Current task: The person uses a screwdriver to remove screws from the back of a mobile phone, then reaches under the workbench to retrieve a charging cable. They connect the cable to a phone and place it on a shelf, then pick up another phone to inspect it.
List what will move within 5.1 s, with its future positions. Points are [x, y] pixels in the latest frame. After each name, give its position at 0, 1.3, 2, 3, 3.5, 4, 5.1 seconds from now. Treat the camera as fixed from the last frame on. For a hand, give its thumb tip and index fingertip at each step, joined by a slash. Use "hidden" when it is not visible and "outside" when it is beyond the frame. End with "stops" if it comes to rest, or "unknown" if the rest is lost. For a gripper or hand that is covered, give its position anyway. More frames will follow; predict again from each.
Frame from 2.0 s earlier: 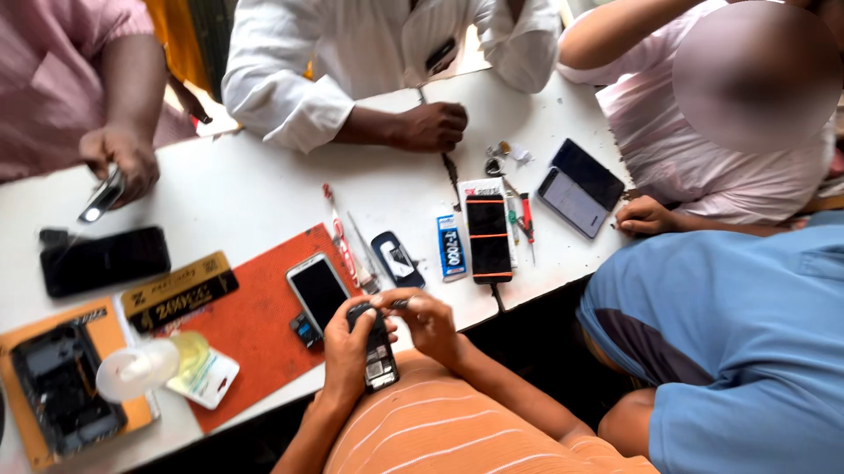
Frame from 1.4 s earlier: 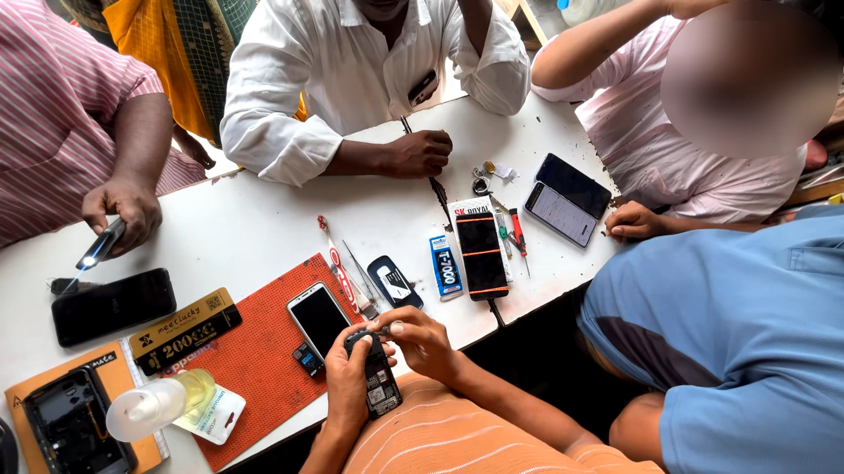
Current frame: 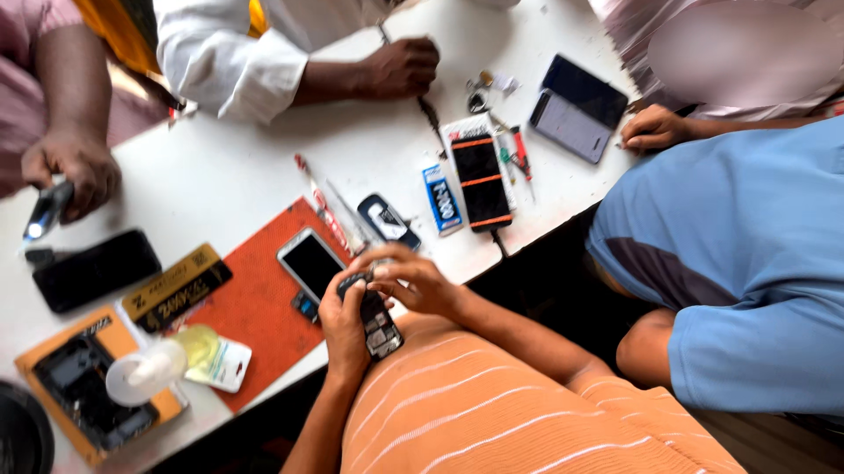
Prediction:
small black phone with back cover removed: [372, 317] [354, 322] [363, 317] [373, 310] [371, 307] [370, 303] [389, 244]
dark precision screwdriver with silver cap: [373, 274] [337, 278] [361, 270] [376, 259] [377, 255] [415, 213] [442, 264]
left hand: [359, 282]/[363, 266] [336, 284]/[342, 266] [353, 284]/[357, 271] [363, 275]/[371, 261] [360, 271]/[369, 259] [355, 270]/[365, 251] [397, 251]/[391, 219]
right hand: [377, 289]/[382, 274] [350, 299]/[342, 280] [362, 282]/[368, 266] [382, 265]/[386, 251] [387, 266]/[392, 246] [414, 224]/[414, 196] [424, 243]/[402, 222]

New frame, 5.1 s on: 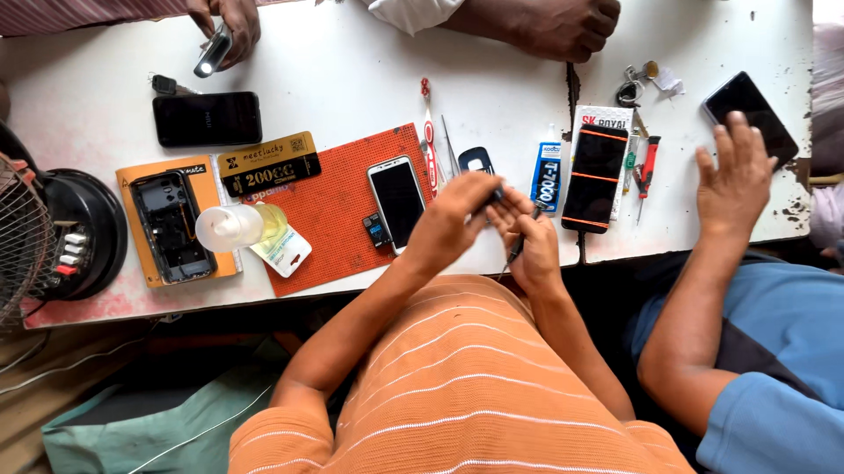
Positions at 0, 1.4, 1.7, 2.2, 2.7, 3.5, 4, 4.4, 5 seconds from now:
small black phone with back cover removed: [485, 205] [455, 221] [456, 222] [450, 241] [451, 246] [444, 236] [442, 228] [441, 222] [439, 214]
dark precision screwdriver with silver cap: [518, 244] [476, 224] [474, 225] [455, 239] [453, 250] [454, 240] [455, 233] [462, 221] [464, 214]
left hand: [489, 214]/[499, 181] [425, 181]/[463, 171] [422, 181]/[464, 171] [418, 198]/[454, 200] [413, 200]/[454, 212] [401, 201]/[444, 201] [397, 197]/[439, 190] [394, 193]/[438, 183] [392, 189]/[431, 174]
right hand: [510, 217]/[497, 188] [463, 235]/[489, 224] [452, 235]/[487, 224] [438, 249]/[465, 234] [448, 252]/[457, 239] [450, 243]/[458, 229] [451, 237]/[461, 223] [447, 236]/[474, 216] [450, 222]/[475, 205]

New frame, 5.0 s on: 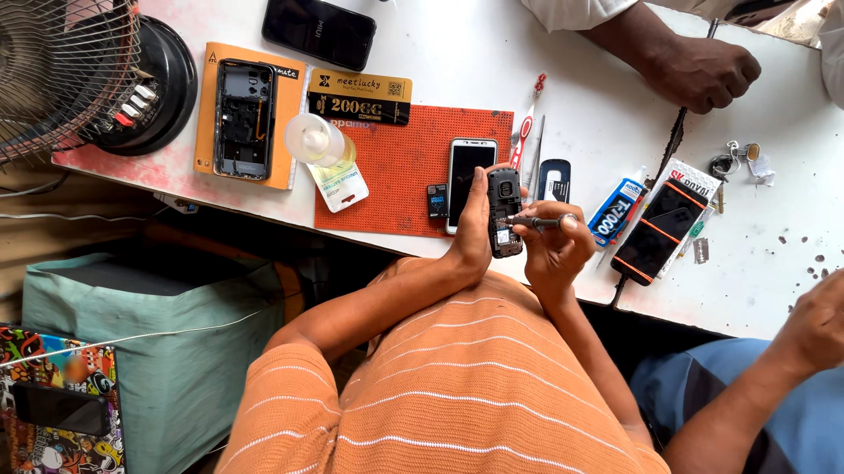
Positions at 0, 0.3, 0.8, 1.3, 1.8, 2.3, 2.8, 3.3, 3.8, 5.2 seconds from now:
left hand: [473, 172]/[511, 173] [472, 173]/[513, 173] [476, 168]/[517, 169] [479, 166]/[521, 168] [485, 161]/[530, 163] [489, 161]/[534, 166] [487, 164]/[533, 170] stops
right hand: [518, 225]/[562, 218] [520, 229]/[560, 218] [533, 222]/[567, 217] [529, 225]/[570, 219] [530, 225]/[579, 220] [527, 224]/[581, 221] [530, 224]/[579, 216] [539, 222]/[587, 213] [526, 226]/[565, 215] [553, 219]/[576, 210]

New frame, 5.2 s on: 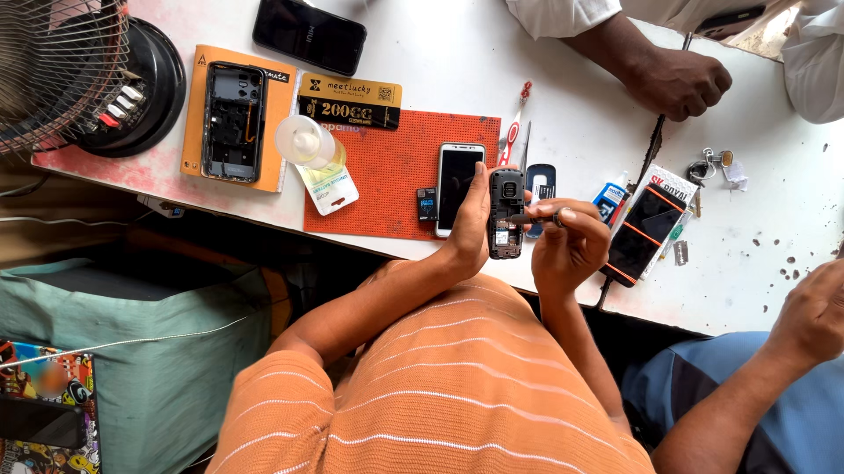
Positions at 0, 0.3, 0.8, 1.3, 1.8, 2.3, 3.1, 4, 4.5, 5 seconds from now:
small black phone with back cover removed: [506, 213] [509, 213] [512, 209] [539, 180] [496, 176] [500, 191] [501, 202] [463, 244] [460, 238] [463, 191]
dark precision screwdriver with silver cap: [539, 219] [549, 212] [566, 211] [532, 252] [570, 245] [601, 247] [556, 229] [504, 253] [498, 252] [513, 220]
left hand: [473, 166]/[518, 171] [476, 164]/[521, 168] [487, 164]/[523, 159] [542, 203]/[564, 157] [486, 139]/[509, 143] [504, 208]/[509, 164] [505, 219]/[505, 177] [472, 249]/[471, 219] [467, 244]/[467, 214] [475, 197]/[486, 170]
right hand: [543, 220]/[566, 211] [552, 216]/[576, 203] [587, 212]/[613, 198] [529, 227]/[531, 209] [555, 250]/[552, 215] [585, 242]/[643, 244] [535, 237]/[584, 240] [485, 261]/[517, 252] [492, 256]/[513, 249] [521, 225]/[522, 211]

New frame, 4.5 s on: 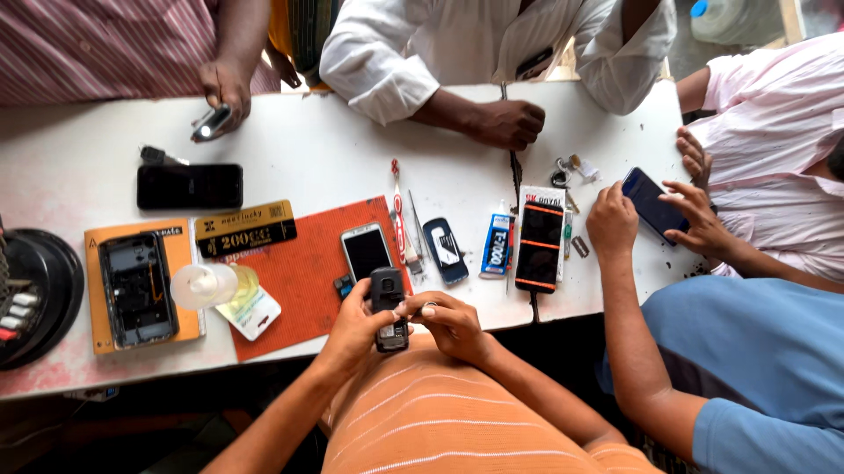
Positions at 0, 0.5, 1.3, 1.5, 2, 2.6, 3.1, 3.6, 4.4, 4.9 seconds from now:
small black phone with back cover removed: [389, 309] [369, 269] [382, 265] [382, 264] [374, 259] [372, 265] [378, 261] stops
dark precision screwdriver with silver cap: [417, 312] [426, 276] [420, 279] [417, 276] [417, 277] [425, 286] [417, 281] [409, 276] stops
left hand: [396, 313]/[388, 285] [382, 270]/[382, 244] [383, 267]/[392, 237] [384, 263]/[393, 236] stops
right hand: [416, 317]/[424, 307] [434, 278]/[431, 265] [432, 281]/[415, 287] [431, 278]/[415, 285] [420, 284]/[409, 274] [431, 276]/[406, 285] [425, 277]/[405, 288] [413, 278]/[397, 288] [422, 274]/[398, 284] [408, 285]/[411, 265]

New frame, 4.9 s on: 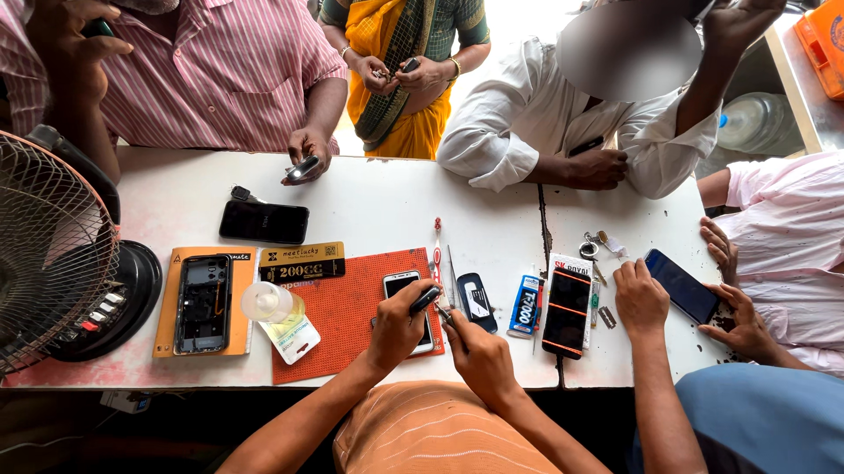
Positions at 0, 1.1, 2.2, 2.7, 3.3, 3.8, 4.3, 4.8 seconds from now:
small black phone with back cover removed: [423, 300] [432, 296] [439, 303] [439, 301] [440, 301] [439, 299] [436, 302] [445, 299]
dark precision screwdriver with silver cap: [448, 321] [454, 313] [465, 327] [462, 319] [462, 319] [464, 328] [457, 315] [463, 314]
left hand: [426, 299]/[435, 283] [432, 297]/[443, 279] [438, 301]/[449, 285] [440, 298]/[447, 283] [438, 300]/[447, 286] [439, 298]/[448, 284] [437, 300]/[444, 284] [445, 298]/[453, 282]
right hand: [447, 328]/[451, 310] [453, 320]/[456, 312] [470, 313]/[462, 333] [459, 319]/[459, 322] [459, 321]/[462, 322] [467, 312]/[458, 336] [461, 311]/[452, 336] [467, 314]/[463, 337]

